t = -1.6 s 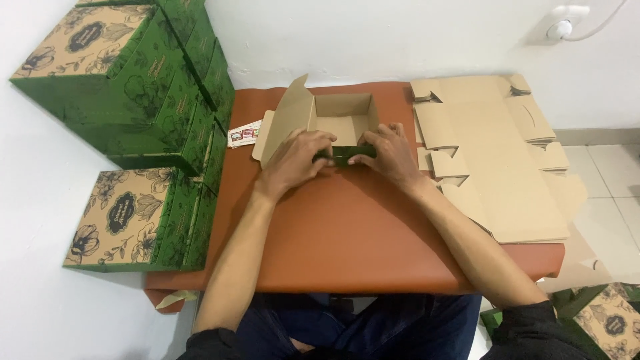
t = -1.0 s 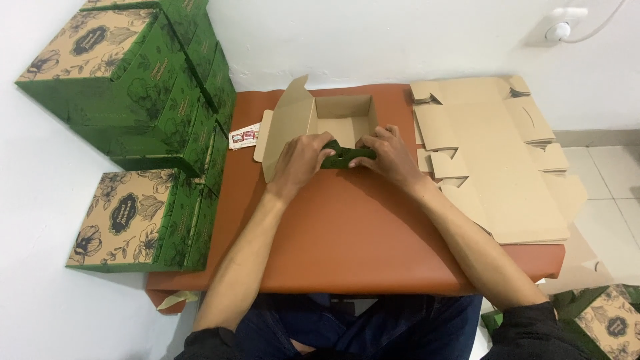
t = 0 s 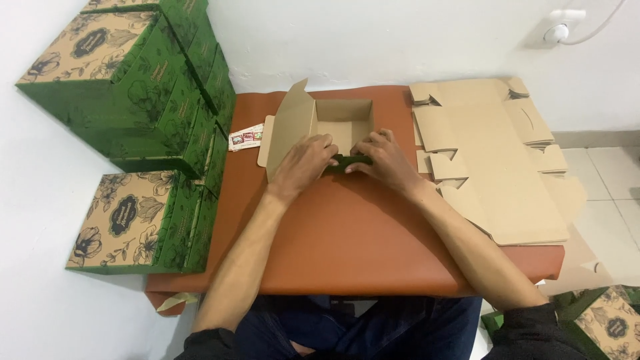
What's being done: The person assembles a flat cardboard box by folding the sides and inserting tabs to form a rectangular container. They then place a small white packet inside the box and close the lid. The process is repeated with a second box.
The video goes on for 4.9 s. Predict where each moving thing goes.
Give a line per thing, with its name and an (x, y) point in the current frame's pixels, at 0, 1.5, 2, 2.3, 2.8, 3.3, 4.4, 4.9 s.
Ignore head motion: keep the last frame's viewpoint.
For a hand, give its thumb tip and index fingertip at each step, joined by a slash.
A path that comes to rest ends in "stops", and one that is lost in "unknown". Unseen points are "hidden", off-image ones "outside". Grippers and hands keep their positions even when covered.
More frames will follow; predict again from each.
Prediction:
green floral cardboard box: (336, 132) (356, 146) (357, 146) (358, 145) (357, 145) (360, 151) (348, 150) (348, 140)
small white printed packet: (246, 139) (246, 139) (265, 133) (263, 130) (265, 128) (354, 125) (340, 146) (340, 146)
left hand: (331, 161)/(331, 155) (334, 162)/(330, 134) (258, 157)/(259, 125) (260, 148)/(262, 136) (269, 133)/(271, 135) (361, 149)/(372, 143) (308, 119)/(307, 104) (299, 109)/(277, 89)
right hand: (350, 170)/(356, 156) (374, 130)/(382, 122) (378, 128)/(370, 124) (395, 121)/(382, 108) (390, 133)/(384, 110) (374, 141)/(369, 124) (394, 124)/(398, 103) (408, 115)/(427, 90)

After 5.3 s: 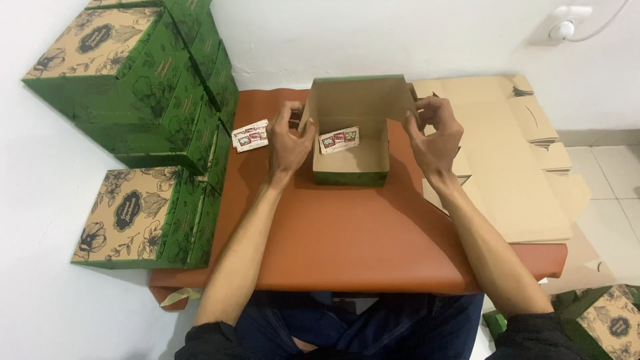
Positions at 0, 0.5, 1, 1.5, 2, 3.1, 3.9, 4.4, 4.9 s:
left hand: (310, 121)/(308, 110) (317, 123)/(325, 108) (316, 124)/(326, 109) (321, 130)/(329, 110) (312, 130)/(324, 103) (326, 176)/(337, 121) (335, 154)/(348, 142) (338, 166)/(346, 143) (339, 153)/(319, 108)
right hand: (411, 112)/(418, 104) (400, 132)/(393, 96) (399, 137)/(387, 109) (396, 139)/(383, 110) (399, 131)/(386, 103) (383, 174)/(370, 125) (375, 179)/(361, 150) (372, 167)/(361, 156) (375, 180)/(360, 153)

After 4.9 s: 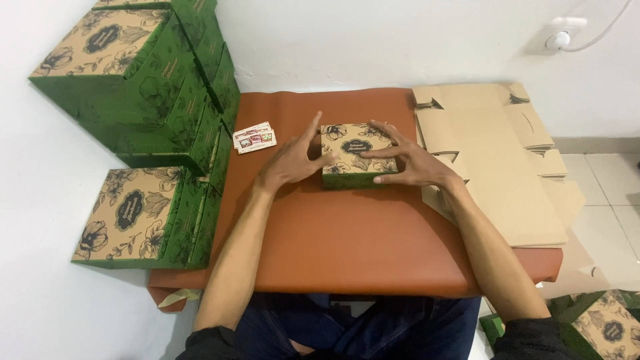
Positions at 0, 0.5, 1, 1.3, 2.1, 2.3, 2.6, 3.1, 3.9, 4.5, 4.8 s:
green floral cardboard box: (358, 153) (349, 145) (351, 145) (351, 138) (163, 196) (137, 209) (103, 195) (93, 196) (108, 194) stops
left hand: (340, 157)/(321, 112) (329, 147)/(315, 123) (329, 146)/(322, 120) (303, 127)/(305, 118) (322, 139)/(317, 124) (320, 142)/(316, 128) stops
right hand: (375, 185)/(361, 158) (373, 156)/(371, 128) (365, 190)/(369, 127) (367, 172)/(373, 120) (211, 268)/(205, 174) (180, 275)/(173, 183) (125, 276)/(113, 201) (114, 262)/(105, 202) (518, 123)/(544, 122) (509, 130)/(534, 147) (521, 124)/(552, 114)

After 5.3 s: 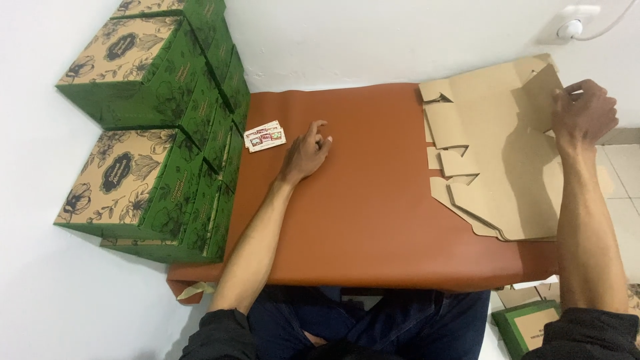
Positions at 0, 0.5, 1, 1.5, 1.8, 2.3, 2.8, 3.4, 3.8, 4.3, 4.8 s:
flat cardboard box blank with green print: (502, 147) (502, 156) (501, 153) (516, 136) (521, 104) (396, 103) (353, 133) stops
left hand: (329, 139)/(326, 126) (329, 140)/(326, 127) (329, 143)/(326, 127) (331, 142)/(328, 126) (333, 131)/(334, 123) (332, 135)/(326, 99) (311, 131)/(300, 105) (326, 141)/(321, 128) (326, 147)/(326, 133) (339, 185)/(338, 155) (340, 185)/(339, 155)
right hand: (560, 94)/(567, 94) (538, 110)/(562, 110) (552, 108)/(567, 101) (570, 76)/(586, 76) (619, 23)/(610, 14) (469, 47)/(470, 56) (386, 138)/(400, 106) (372, 163)/(371, 149) (411, 151)/(412, 144) (396, 144)/(401, 134) (401, 134)/(396, 129)

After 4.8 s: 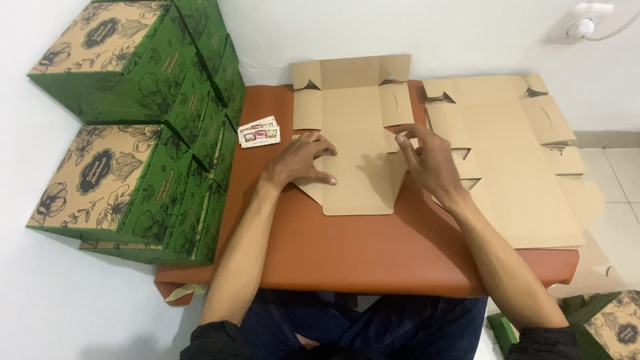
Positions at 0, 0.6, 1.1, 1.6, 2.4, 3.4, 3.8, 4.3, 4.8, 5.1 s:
left hand: (335, 188)/(335, 156) (316, 139)/(301, 163) (342, 167)/(341, 161) (343, 191)/(343, 181) (325, 173)/(328, 156) (341, 202)/(337, 190) (342, 205)/(338, 189) (345, 193)/(340, 185) (343, 189)/(342, 182) (298, 141)/(296, 130)
right hand: (401, 137)/(395, 131) (376, 180)/(372, 172) (376, 184)/(372, 176) (375, 182)/(370, 176) (385, 176)/(385, 159) (373, 206)/(378, 189) (368, 210)/(378, 189) (382, 164)/(398, 127) (381, 164)/(385, 114) (373, 163)/(365, 146)

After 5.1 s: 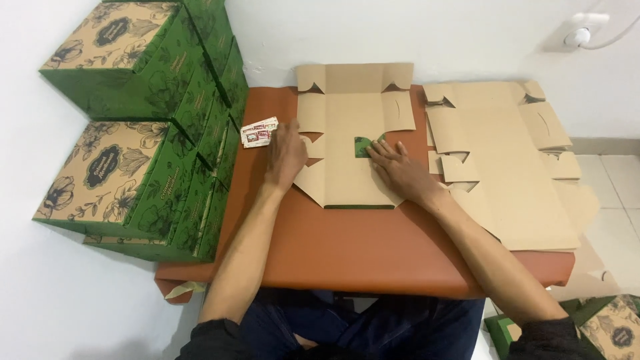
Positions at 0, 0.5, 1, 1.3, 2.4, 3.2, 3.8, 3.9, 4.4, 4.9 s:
flat cardboard box blank with green print: (356, 136) (355, 135) (356, 136) (355, 136) (361, 126) (372, 124) (365, 126) (362, 126) (358, 135) (358, 136)
left hand: (299, 142)/(298, 131) (330, 142)/(339, 138) (345, 168)/(344, 151) (318, 149)/(321, 126) (344, 144)/(344, 138) (332, 131)/(317, 104) (331, 146)/(318, 100) (330, 142)/(320, 100) (328, 147)/(323, 130) (350, 158)/(353, 140)
right hand: (373, 164)/(366, 148) (373, 164)/(367, 151) (372, 165)/(365, 150) (396, 148)/(394, 137) (396, 156)/(398, 147) (406, 130)/(438, 93) (406, 131)/(408, 122) (396, 136)/(399, 124) (384, 157)/(385, 141) (375, 160)/(369, 144)

